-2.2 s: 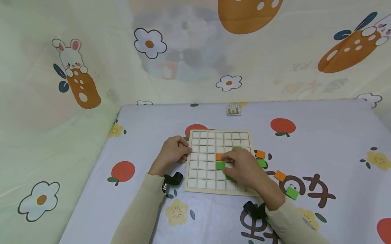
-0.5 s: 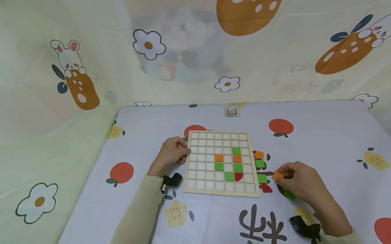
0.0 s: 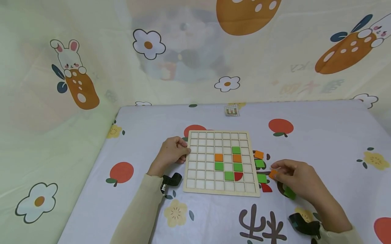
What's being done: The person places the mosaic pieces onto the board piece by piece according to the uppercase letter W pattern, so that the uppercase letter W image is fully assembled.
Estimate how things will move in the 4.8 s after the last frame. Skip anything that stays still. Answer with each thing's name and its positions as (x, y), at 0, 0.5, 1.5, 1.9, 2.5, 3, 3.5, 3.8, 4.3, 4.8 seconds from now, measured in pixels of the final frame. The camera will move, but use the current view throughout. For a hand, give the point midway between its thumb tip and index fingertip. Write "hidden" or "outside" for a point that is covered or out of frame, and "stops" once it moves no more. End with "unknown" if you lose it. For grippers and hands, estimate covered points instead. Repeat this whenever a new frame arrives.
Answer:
orange square tile: (274, 174) (272, 174) (253, 170) (245, 169) (233, 171) (226, 173) (223, 174) (222, 174) stops
right hand: (276, 171) (275, 172) (257, 171) (249, 170) (238, 171) (233, 173) (230, 174) (229, 174) stops

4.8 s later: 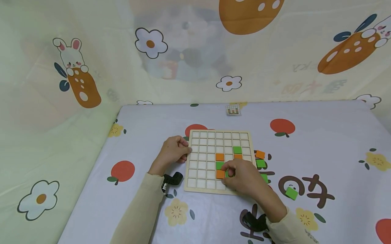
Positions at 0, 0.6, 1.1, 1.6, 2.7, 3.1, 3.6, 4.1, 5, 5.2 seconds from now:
right hand: (228, 175) (228, 175) (228, 175) (233, 170) (266, 176) (265, 178) (267, 179) (265, 172) (263, 172) (261, 174)

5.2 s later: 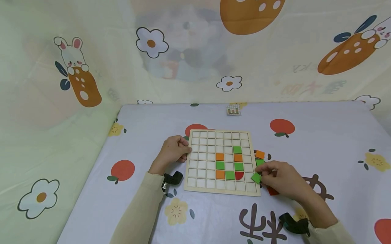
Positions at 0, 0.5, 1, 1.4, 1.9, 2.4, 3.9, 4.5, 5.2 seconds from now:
green square tile: (257, 178) (257, 177) (259, 174) (257, 174) (250, 171) (240, 170) (214, 172) (211, 173) (211, 173)
right hand: (261, 174) (259, 176) (258, 173) (258, 173) (252, 171) (243, 170) (221, 172) stops

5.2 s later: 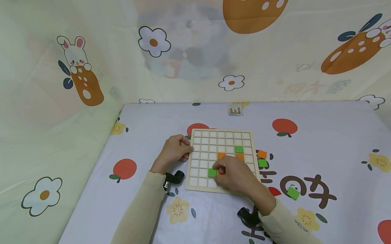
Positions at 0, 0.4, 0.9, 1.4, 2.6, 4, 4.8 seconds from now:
right hand: (221, 173) (221, 173) (222, 173) (222, 173) (221, 170) (276, 173) (293, 189)

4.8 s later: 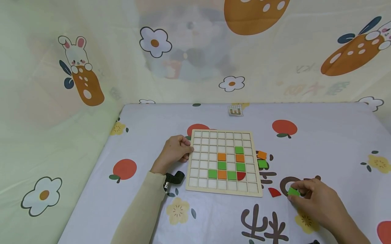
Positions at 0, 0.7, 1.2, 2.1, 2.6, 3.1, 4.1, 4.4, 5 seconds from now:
green square tile: (294, 192) (291, 188) (285, 184) (275, 177) (259, 171) (247, 166) (229, 158) (224, 155) (212, 148)
right hand: (293, 190) (291, 185) (287, 183) (279, 177) (263, 172) (251, 166) (234, 159) (230, 155) (218, 148)

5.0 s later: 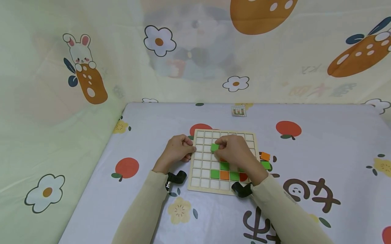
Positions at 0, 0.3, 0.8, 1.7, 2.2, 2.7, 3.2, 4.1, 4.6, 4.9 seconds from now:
right hand: (221, 148) (217, 146) (215, 146) (214, 147) (214, 148) (214, 147) (214, 147) (255, 148) (267, 156) (266, 157)

